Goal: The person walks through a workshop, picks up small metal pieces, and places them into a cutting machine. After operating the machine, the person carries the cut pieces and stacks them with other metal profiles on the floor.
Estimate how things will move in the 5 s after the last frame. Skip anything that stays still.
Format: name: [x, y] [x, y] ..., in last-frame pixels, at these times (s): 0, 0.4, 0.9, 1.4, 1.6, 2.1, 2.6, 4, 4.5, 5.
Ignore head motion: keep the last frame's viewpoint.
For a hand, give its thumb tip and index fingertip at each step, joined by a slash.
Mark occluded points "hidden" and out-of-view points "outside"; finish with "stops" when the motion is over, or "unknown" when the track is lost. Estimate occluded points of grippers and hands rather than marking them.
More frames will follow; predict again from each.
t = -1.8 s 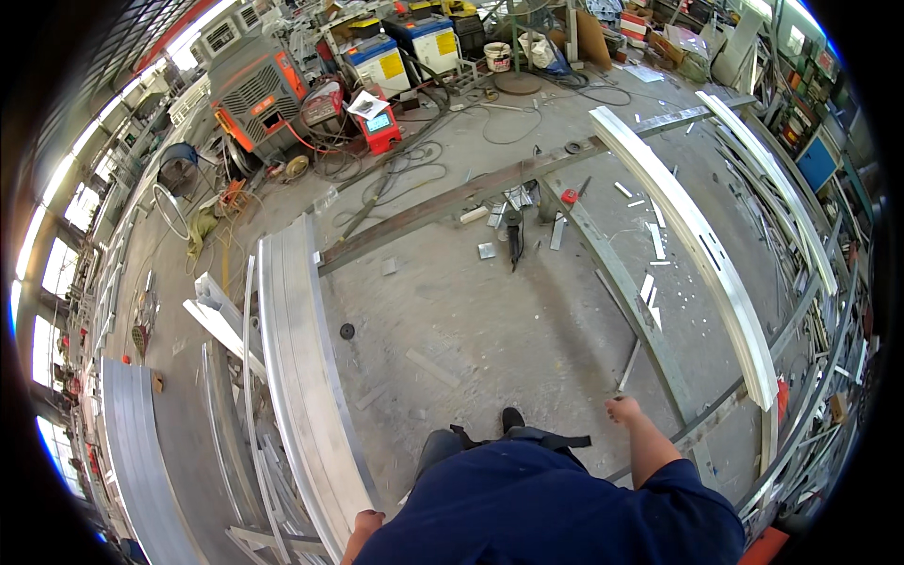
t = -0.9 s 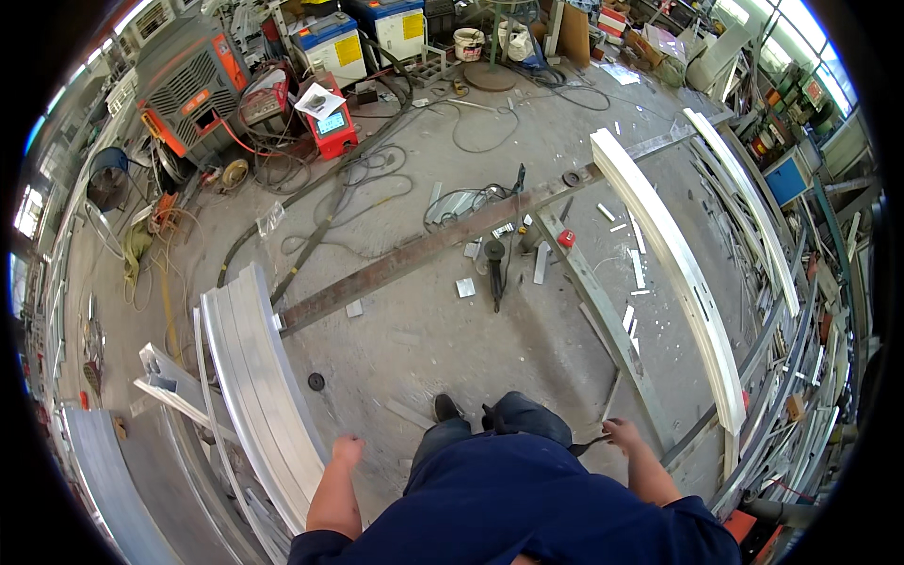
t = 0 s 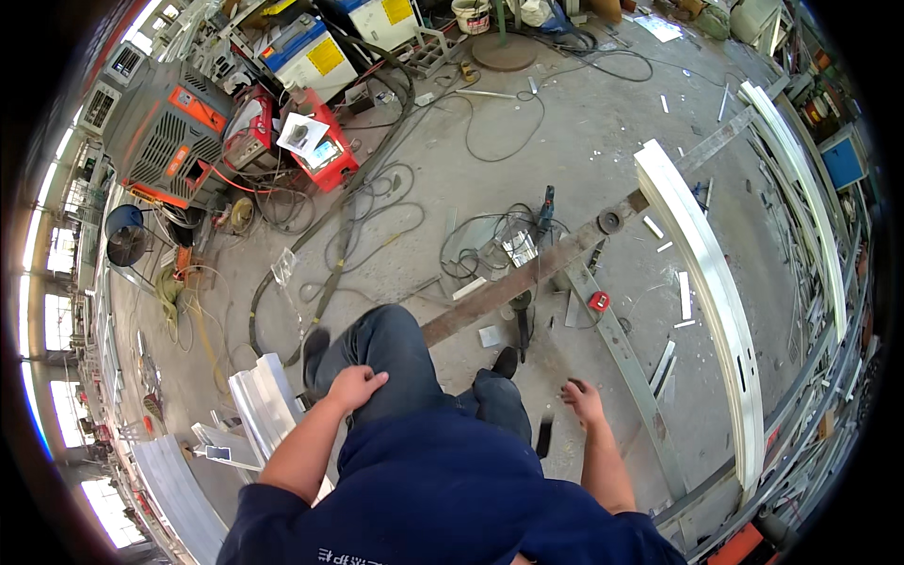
left hand: [384, 377]/[370, 386] [378, 296]/[369, 301] [352, 311]/[352, 319] [391, 394]/[394, 404] [375, 352]/[375, 355] [375, 293]/[377, 299] [368, 299]/[369, 306] [423, 278]/[419, 275] [434, 271]/[430, 266] [447, 262]/[440, 259]
right hand: [569, 387]/[568, 383] [573, 439]/[570, 443] [570, 273]/[573, 275] [517, 221]/[521, 218] [528, 248]/[533, 250] [594, 334]/[593, 332] [542, 281]/[545, 284] [478, 292]/[486, 291] [486, 287]/[495, 284] [499, 281]/[507, 275]

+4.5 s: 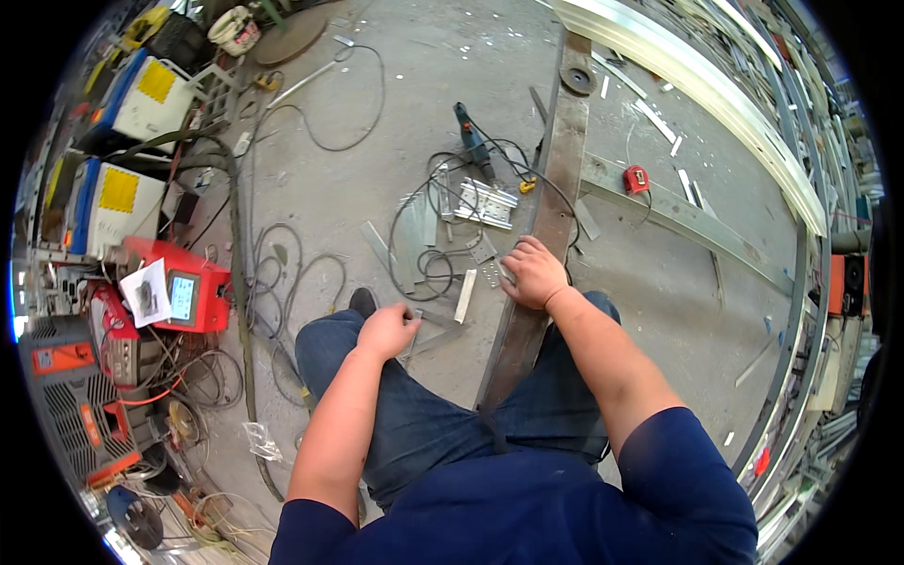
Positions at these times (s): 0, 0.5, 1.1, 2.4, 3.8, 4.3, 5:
stack of flat metal plates: [421, 229] [421, 229] [421, 229] [417, 224] [413, 250] [285, 336] [389, 398]
left hand: [419, 322]/[407, 319] [414, 291]/[402, 293] [427, 265]/[400, 264] [422, 230]/[405, 232] [416, 244]/[417, 246] [232, 301]/[256, 298] [340, 354]/[361, 356]
right hand: [503, 279]/[509, 264] [513, 256]/[515, 240] [525, 262]/[518, 242] [526, 262]/[518, 244] [520, 257]/[522, 246] [507, 249]/[515, 224] [409, 443]/[423, 435]

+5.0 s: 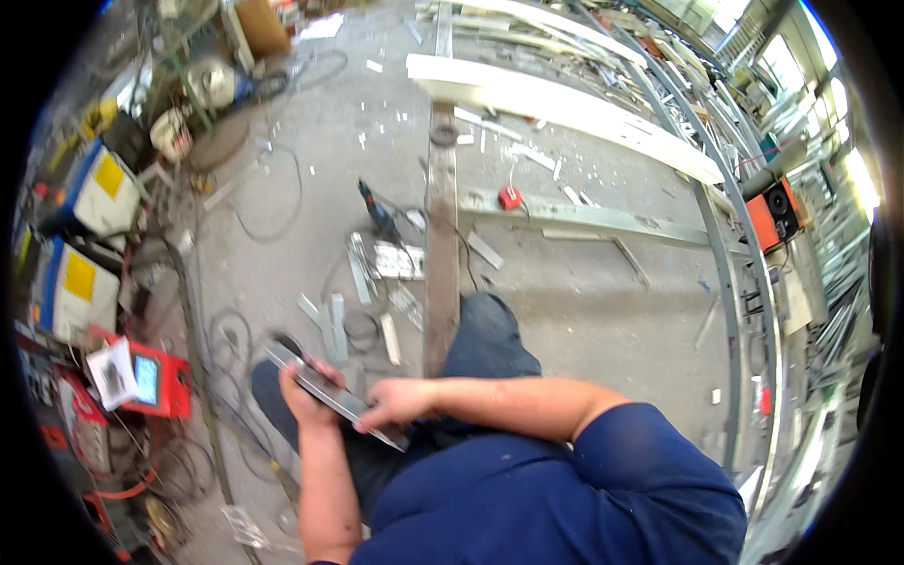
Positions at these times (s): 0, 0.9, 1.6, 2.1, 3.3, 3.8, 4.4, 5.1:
stack of flat metal plates: [336, 398] [410, 326] [749, 193] [656, 164] [524, 90] [505, 74] [498, 70] [505, 80]
single flat metal plate: hidden [588, 208] [588, 208] [588, 208] [588, 208] [588, 208] [530, 193] [590, 133]
left hand: [290, 363]/[307, 363] [390, 258]/[397, 271] [791, 171]/[769, 157] [647, 130]/[650, 147] [528, 86]/[517, 89] [503, 66]/[505, 80] [505, 62]/[511, 74] [502, 69]/[506, 77]
right hand: [359, 428]/[374, 428] [441, 354]/[425, 363] [730, 233]/[729, 233] [735, 254]/[724, 264] [612, 110]/[612, 117] [556, 149]/[557, 150] [538, 178]/[540, 169] [595, 128]/[595, 127]

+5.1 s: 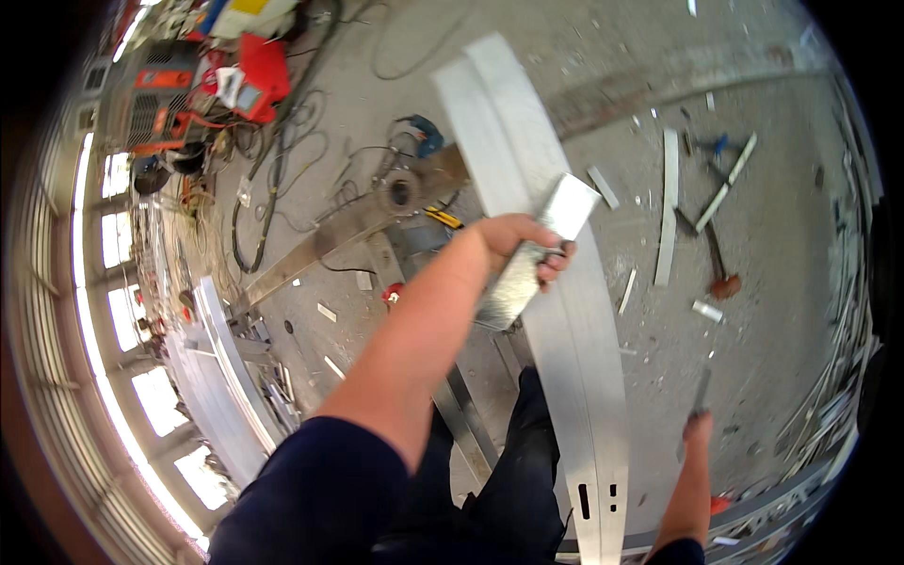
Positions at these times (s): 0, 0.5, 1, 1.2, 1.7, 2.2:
stack of flat metal plates: [537, 254] [402, 406] [325, 511] [388, 533] [446, 528] [356, 531]
single flat metal plate: [699, 398] [667, 382] [595, 346] [452, 273] [342, 306] hidden
left hand: [552, 240]/[561, 252] [399, 423]/[402, 406] [327, 509]/[333, 511] [383, 527]/[392, 529] [438, 522]/[455, 524] [346, 525]/[361, 528]
right hand: [688, 412]/[694, 411] [633, 517]/[636, 511] [462, 444]/[479, 436] [371, 406]/[384, 399] [284, 389]/[282, 379] [274, 380]/[273, 365]

